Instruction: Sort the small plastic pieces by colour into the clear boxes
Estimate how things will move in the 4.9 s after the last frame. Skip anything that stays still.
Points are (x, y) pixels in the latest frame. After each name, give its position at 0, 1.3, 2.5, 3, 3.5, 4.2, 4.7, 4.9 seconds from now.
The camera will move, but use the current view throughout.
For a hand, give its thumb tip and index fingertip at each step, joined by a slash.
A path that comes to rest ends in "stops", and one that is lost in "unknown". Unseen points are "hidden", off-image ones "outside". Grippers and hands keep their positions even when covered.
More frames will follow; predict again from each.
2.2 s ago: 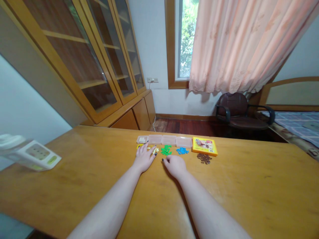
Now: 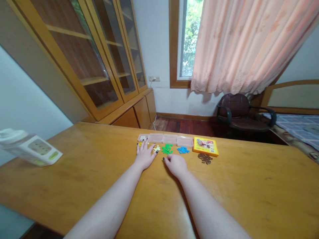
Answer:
left hand: (156, 152)/(154, 144) (153, 151)/(150, 144) (156, 158)/(154, 148) (163, 162)/(159, 150) (160, 157)/(157, 146) (159, 156)/(156, 147) (159, 158)/(157, 151) (159, 156)/(157, 147)

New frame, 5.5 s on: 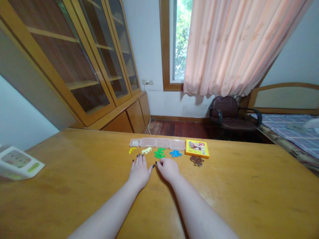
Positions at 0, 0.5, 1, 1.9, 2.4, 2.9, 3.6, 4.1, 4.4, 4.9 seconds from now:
small clear plastic box with hinged lid: (135, 143) (134, 142) (122, 144) (151, 171) (163, 154) (171, 161) (170, 161) (169, 160) stops
left hand: (152, 165)/(143, 155) (135, 147)/(135, 141) (122, 148)/(121, 143) (146, 175)/(152, 166) (161, 157)/(158, 148) (168, 164)/(166, 151) (165, 161)/(164, 149) (166, 160)/(164, 150) (167, 161)/(164, 149) (168, 160)/(166, 152)
right hand: (158, 162)/(160, 168) (158, 162)/(160, 168) (158, 162)/(160, 168) (160, 157)/(160, 162) (166, 156)/(165, 152) (171, 167)/(174, 154) (172, 165)/(172, 155) (172, 165)/(173, 157) (172, 165)/(173, 158) (168, 165)/(168, 160)

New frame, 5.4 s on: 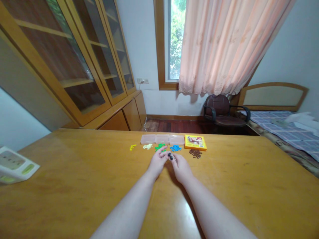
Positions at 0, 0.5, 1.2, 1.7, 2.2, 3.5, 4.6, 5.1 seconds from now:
small clear plastic box with hinged lid: (169, 155) (169, 155) (169, 156) (169, 156) (169, 156) (177, 147) (179, 154) (178, 154)
left hand: (170, 154)/(167, 147) (168, 152)/(164, 147) (166, 153)/(160, 148) (167, 153)/(163, 147) (162, 151)/(160, 145) (153, 180)/(151, 163) (168, 158)/(171, 157) (171, 163)/(173, 163)
right hand: (171, 157)/(168, 157) (171, 158)/(171, 157) (171, 158)/(174, 152) (174, 155)/(176, 150) (176, 151)/(174, 158) (179, 150)/(177, 153) (184, 150)/(182, 152) (184, 149)/(182, 152)

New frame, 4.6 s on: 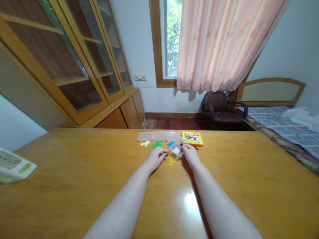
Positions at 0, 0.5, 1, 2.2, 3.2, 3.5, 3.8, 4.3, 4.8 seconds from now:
left hand: (165, 155)/(168, 154) (168, 160)/(170, 160) (169, 160)/(170, 160) (167, 156)/(168, 157) (168, 161)/(169, 162) (168, 162)/(169, 161) (167, 161)/(168, 161) (166, 153)/(167, 153) (169, 161)/(170, 162)

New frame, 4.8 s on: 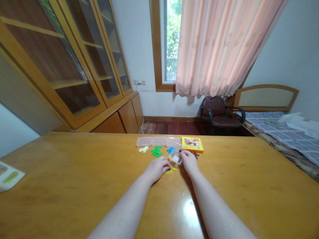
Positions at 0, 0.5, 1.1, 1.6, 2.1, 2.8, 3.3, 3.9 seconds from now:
left hand: (169, 168)/(170, 169) (165, 158)/(167, 159) (173, 177)/(172, 170) (168, 165)/(169, 167) (167, 167)/(168, 168) (165, 158)/(169, 157) (170, 170)/(171, 168) (165, 158)/(166, 159)

